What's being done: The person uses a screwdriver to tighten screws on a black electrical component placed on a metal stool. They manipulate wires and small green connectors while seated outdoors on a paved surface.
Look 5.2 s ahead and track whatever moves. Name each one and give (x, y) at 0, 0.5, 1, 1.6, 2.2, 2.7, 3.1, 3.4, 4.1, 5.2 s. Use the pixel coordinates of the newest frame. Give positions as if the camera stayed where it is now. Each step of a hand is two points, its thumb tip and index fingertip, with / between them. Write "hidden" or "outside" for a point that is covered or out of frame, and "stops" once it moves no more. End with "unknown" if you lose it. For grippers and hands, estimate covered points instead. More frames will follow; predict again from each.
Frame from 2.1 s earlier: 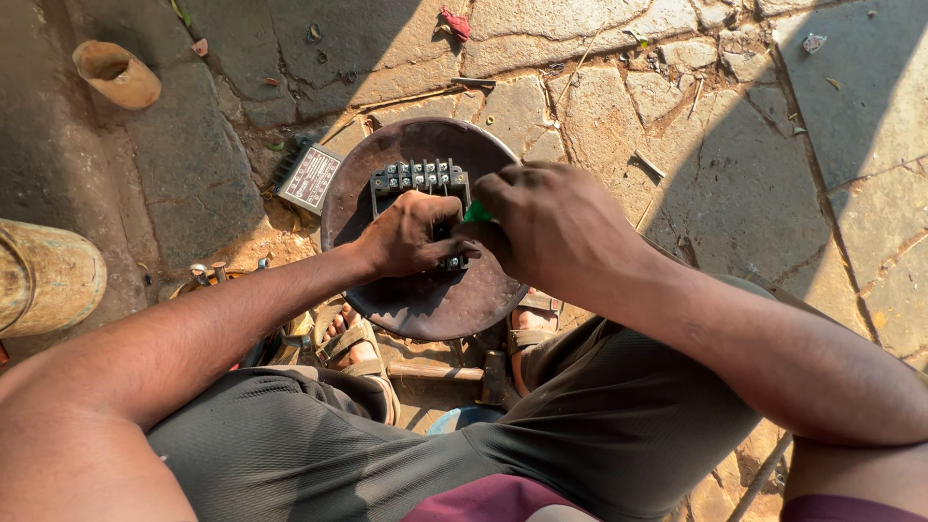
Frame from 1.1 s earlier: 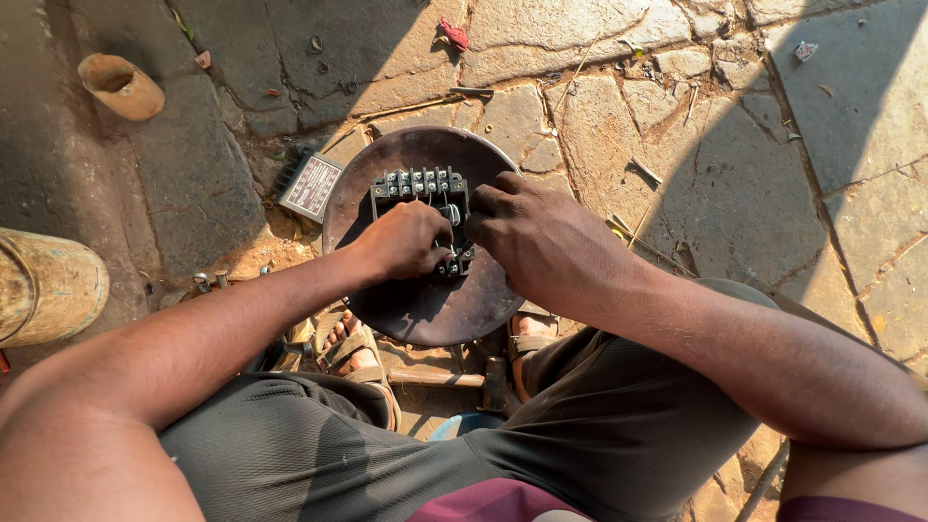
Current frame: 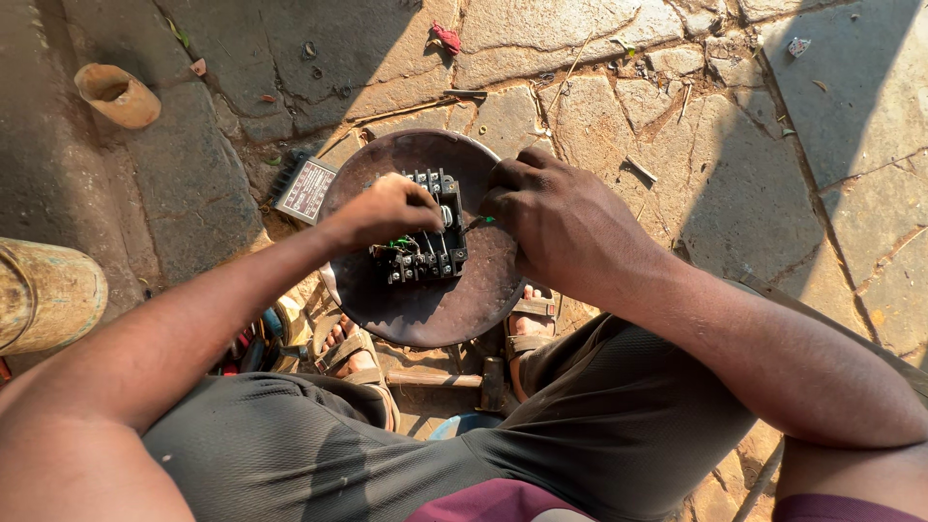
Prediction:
green-handled screwdriver: (487, 220) (513, 177) (541, 131) (450, 138) (451, 136) (454, 135) (450, 146) (451, 144) (451, 155) (485, 140)
left hand: (439, 224)/(435, 228) (367, 169)/(372, 177) (490, 215)/(500, 209) (458, 165)/(456, 162) (459, 177)/(443, 183) (458, 175)/(446, 169) (460, 173)/(456, 157) (458, 170)/(454, 157) (439, 195)/(431, 182) (477, 174)/(466, 153)
right hand: (498, 244)/(484, 214) (528, 191)/(517, 169) (569, 139)/(563, 116) (461, 162)/(457, 105) (438, 147)/(469, 122) (451, 162)/(482, 127) (454, 173)/(453, 140) (443, 166)/(451, 126) (454, 156)/(457, 133) (492, 158)/(498, 124)

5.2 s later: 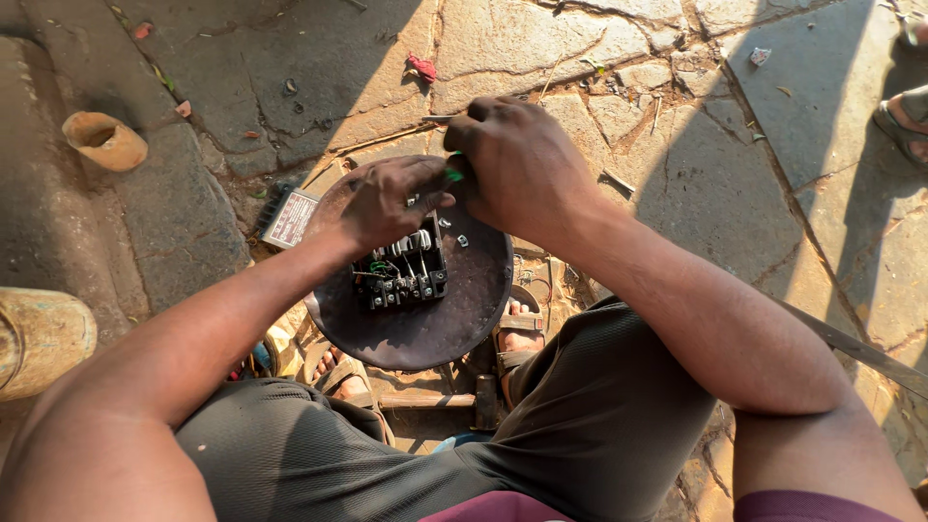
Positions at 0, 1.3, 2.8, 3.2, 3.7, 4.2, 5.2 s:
green-handled screwdriver: (454, 171) (402, 179) hidden hidden (437, 179) (401, 171) (407, 164)
left hand: (453, 201)/(441, 181) (411, 202)/(418, 195) (411, 219)/(401, 208) (405, 215)/(391, 216) (425, 226)/(409, 209) (412, 196)/(406, 192) (416, 205)/(408, 193)
right hand: (462, 187)/(465, 155) (407, 182)/(386, 178) (424, 213)/(432, 190) (429, 186)/(417, 184) (451, 184)/(468, 160) (413, 188)/(405, 150) (410, 186)/(456, 179)

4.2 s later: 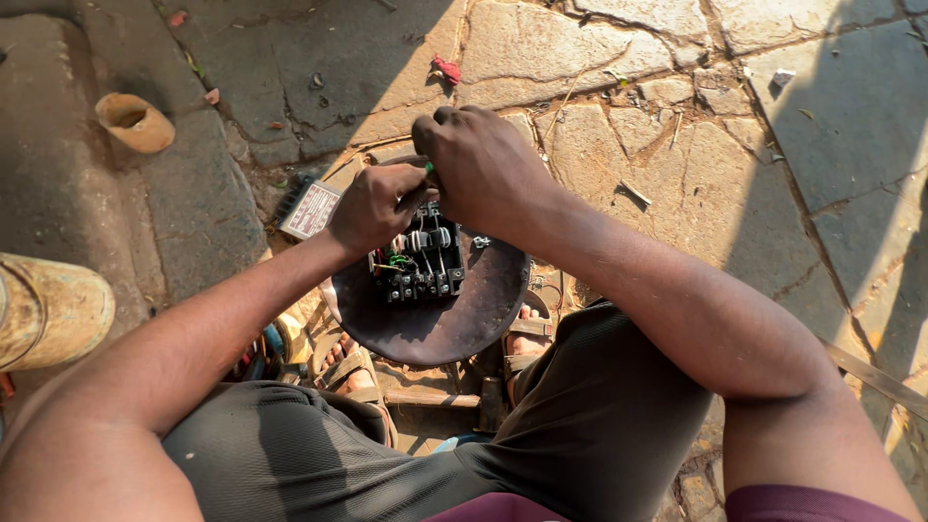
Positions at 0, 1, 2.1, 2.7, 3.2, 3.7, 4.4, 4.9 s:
green-handled screwdriver: (429, 168) (434, 161) (420, 177) (430, 166) (426, 167) (427, 177) (453, 163) (474, 152)
left hand: (435, 194)/(429, 190) (438, 203)/(430, 191) (430, 192)/(427, 184) (423, 192)/(425, 193) (437, 194)/(429, 190) (428, 217)/(425, 190) (413, 217)/(400, 213) (415, 220)/(396, 208)
right hand: (440, 185)/(435, 147) (436, 183)/(481, 179) (416, 167)/(440, 156) (419, 194)/(456, 161) (432, 181)/(466, 169) (441, 176)/(419, 168) (452, 186)/(432, 181) (479, 171)/(474, 144)

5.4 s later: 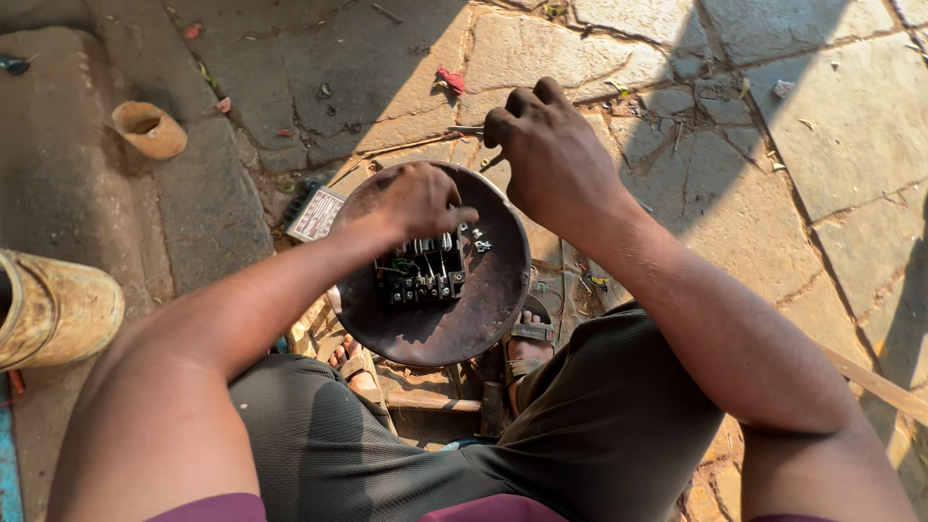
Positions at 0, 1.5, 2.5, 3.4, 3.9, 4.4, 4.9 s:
green-handled screwdriver: (494, 160) (426, 202) (450, 232) (414, 239) (379, 283) (385, 327) (433, 286)
black electrical component with terminals: (418, 255) (418, 256) (423, 255) (418, 258) (411, 251) (417, 244) (427, 238)
left hand: (474, 216)/(451, 204) (431, 247)/(439, 226) (418, 281)/(423, 271) (423, 273)/(432, 252) (405, 298)/(401, 277) (401, 330)/(405, 299) (403, 321)/(425, 298)
right hand: (521, 164)/(494, 141) (421, 199)/(414, 166) (440, 238)/(438, 198) (414, 260)/(412, 229) (385, 312)/(349, 272) (386, 359)/(367, 337) (375, 414)/(418, 385)

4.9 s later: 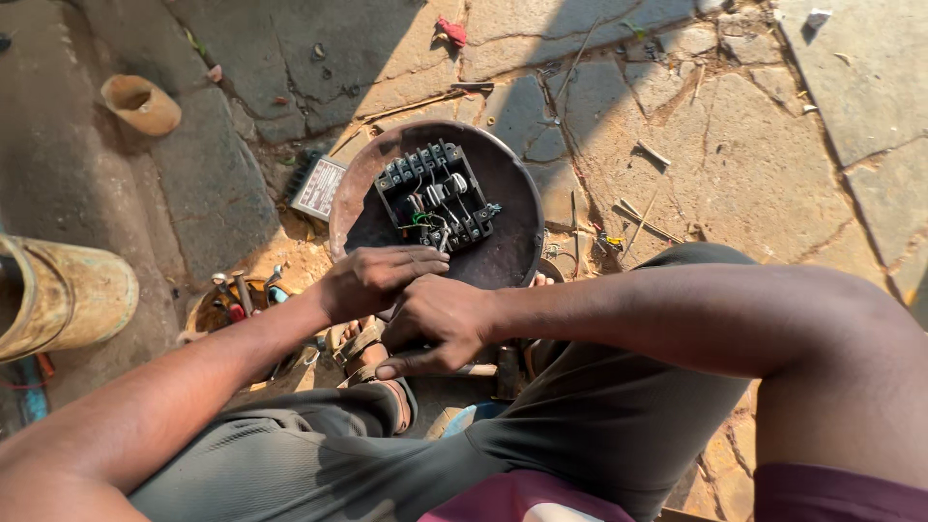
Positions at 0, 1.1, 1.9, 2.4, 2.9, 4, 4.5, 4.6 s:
green-handled screwdriver: (441, 246) (499, 242) (476, 225) (472, 226) (476, 224) (513, 166) (479, 166) (479, 159)
black electrical component with terminals: (434, 199) (415, 227) (419, 222) (421, 218) (422, 216) (420, 213) (423, 227) (425, 229)
left hand: (413, 285)/(435, 261) (401, 195)/(385, 148) (418, 278)/(420, 166) (419, 276)/(418, 163) (421, 273)/(418, 160) (437, 217)/(425, 211) (431, 234)/(431, 231) (430, 235)/(430, 233)
right hand: (388, 377)/(430, 348) (509, 254)/(504, 254) (512, 243)/(529, 247) (499, 249)/(514, 266) (503, 250)/(522, 263) (523, 191)/(546, 191) (487, 182)/(499, 178) (488, 176)/(498, 178)

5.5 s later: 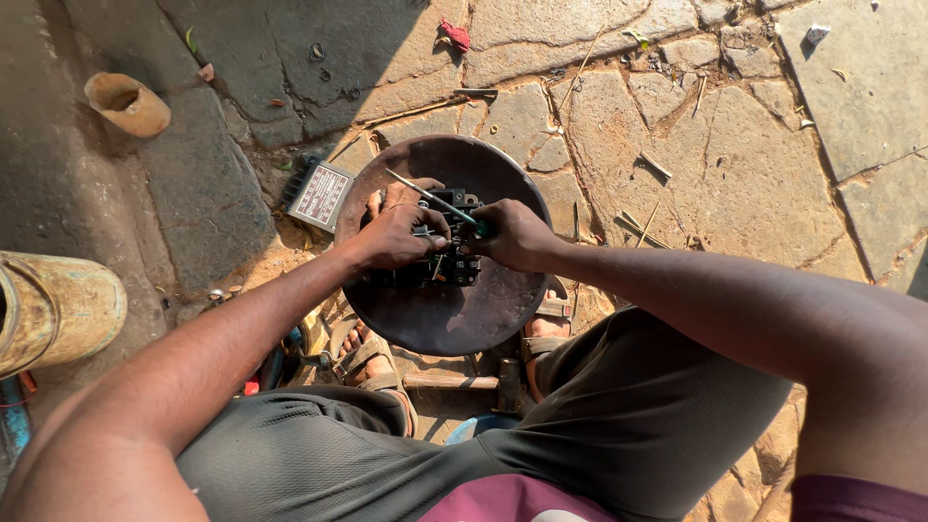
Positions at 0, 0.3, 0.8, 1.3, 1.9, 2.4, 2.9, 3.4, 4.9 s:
green-handled screwdriver: (455, 212) (449, 212) (456, 204) (467, 195) (456, 218) (461, 215) (458, 221) (461, 215) (492, 155)
right hand: (462, 252)/(472, 237) (473, 240)/(486, 241) (469, 245)/(494, 238) (471, 233)/(477, 228) (466, 255)/(467, 244) (471, 253)/(485, 255) (467, 267)/(482, 262) (470, 261)/(476, 244) (502, 194)/(509, 186)

